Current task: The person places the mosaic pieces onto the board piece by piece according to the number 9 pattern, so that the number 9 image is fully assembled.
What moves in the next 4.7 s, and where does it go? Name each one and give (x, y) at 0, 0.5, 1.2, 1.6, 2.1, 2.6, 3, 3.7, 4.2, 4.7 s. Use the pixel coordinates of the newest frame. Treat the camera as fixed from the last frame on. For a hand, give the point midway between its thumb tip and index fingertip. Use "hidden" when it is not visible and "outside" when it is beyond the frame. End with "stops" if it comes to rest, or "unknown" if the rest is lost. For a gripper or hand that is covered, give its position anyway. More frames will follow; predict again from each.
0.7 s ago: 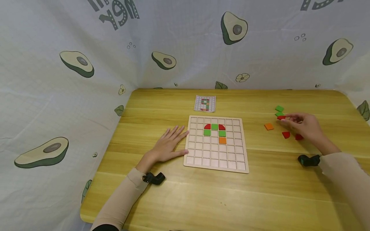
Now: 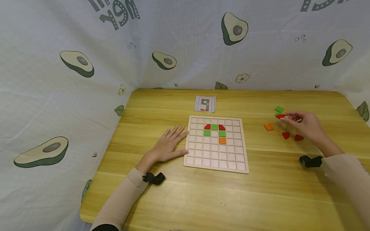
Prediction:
red quarter-circle tile: (280, 116) (277, 117) (267, 118) (259, 118) (247, 120) (236, 123) (229, 125) (220, 127) (217, 129) (215, 129)
right hand: (292, 119) (289, 119) (278, 121) (271, 121) (258, 122) (246, 125) (238, 127) (229, 129) (225, 130) (223, 131)

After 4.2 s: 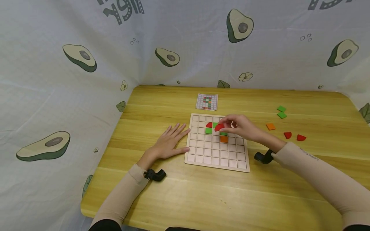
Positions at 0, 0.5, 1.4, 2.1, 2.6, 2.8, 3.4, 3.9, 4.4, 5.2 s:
red quarter-circle tile: (219, 127) (217, 128) (211, 128) (209, 133) (208, 135) stops
right hand: (227, 129) (225, 130) (219, 130) (217, 134) (216, 136) (216, 137) (216, 137) (215, 137) (215, 136) (220, 134)

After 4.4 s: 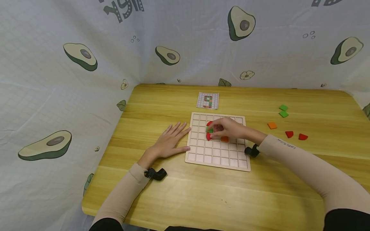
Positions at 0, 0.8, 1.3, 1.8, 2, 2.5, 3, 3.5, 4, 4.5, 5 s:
right hand: (216, 135) (221, 133) (218, 138) (216, 140) (217, 140) (218, 139) (218, 138) (218, 138) (218, 138) (225, 132) (243, 121)

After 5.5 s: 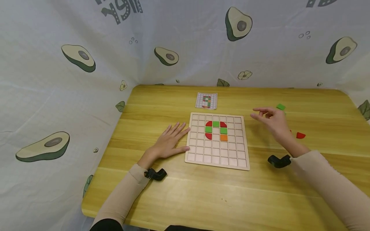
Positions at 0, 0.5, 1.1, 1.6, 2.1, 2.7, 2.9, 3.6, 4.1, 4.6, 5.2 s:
green square tile: (281, 114) (281, 114) (281, 114) (280, 113) (280, 113) (281, 112) (281, 113) (281, 113) (281, 110) (272, 108) (260, 110)
right hand: (261, 112) (278, 105) (288, 106) (288, 110) unknown

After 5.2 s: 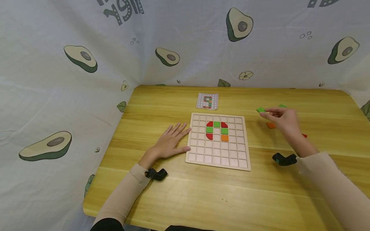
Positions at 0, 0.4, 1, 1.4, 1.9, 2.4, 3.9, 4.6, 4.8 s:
green square tile: (261, 110) (242, 116) (220, 130) (218, 135) stops
right hand: (271, 113) (252, 119) (229, 133) (227, 138) (226, 139) (226, 139) (233, 128) (264, 110) (269, 108)

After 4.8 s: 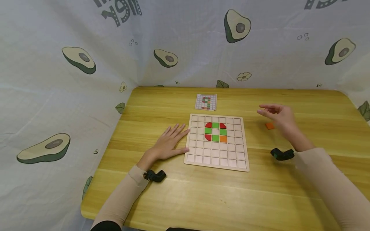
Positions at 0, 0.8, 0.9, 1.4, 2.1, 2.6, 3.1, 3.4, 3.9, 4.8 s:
green square tile: (280, 108) (280, 108) (280, 108) (280, 108) (280, 107) (279, 108) (280, 108) (280, 108) (277, 105) (256, 111)
right hand: (267, 109) (282, 101) (284, 102) (287, 103) (287, 106) (287, 107) (289, 109) (288, 108) (284, 107) (265, 113)

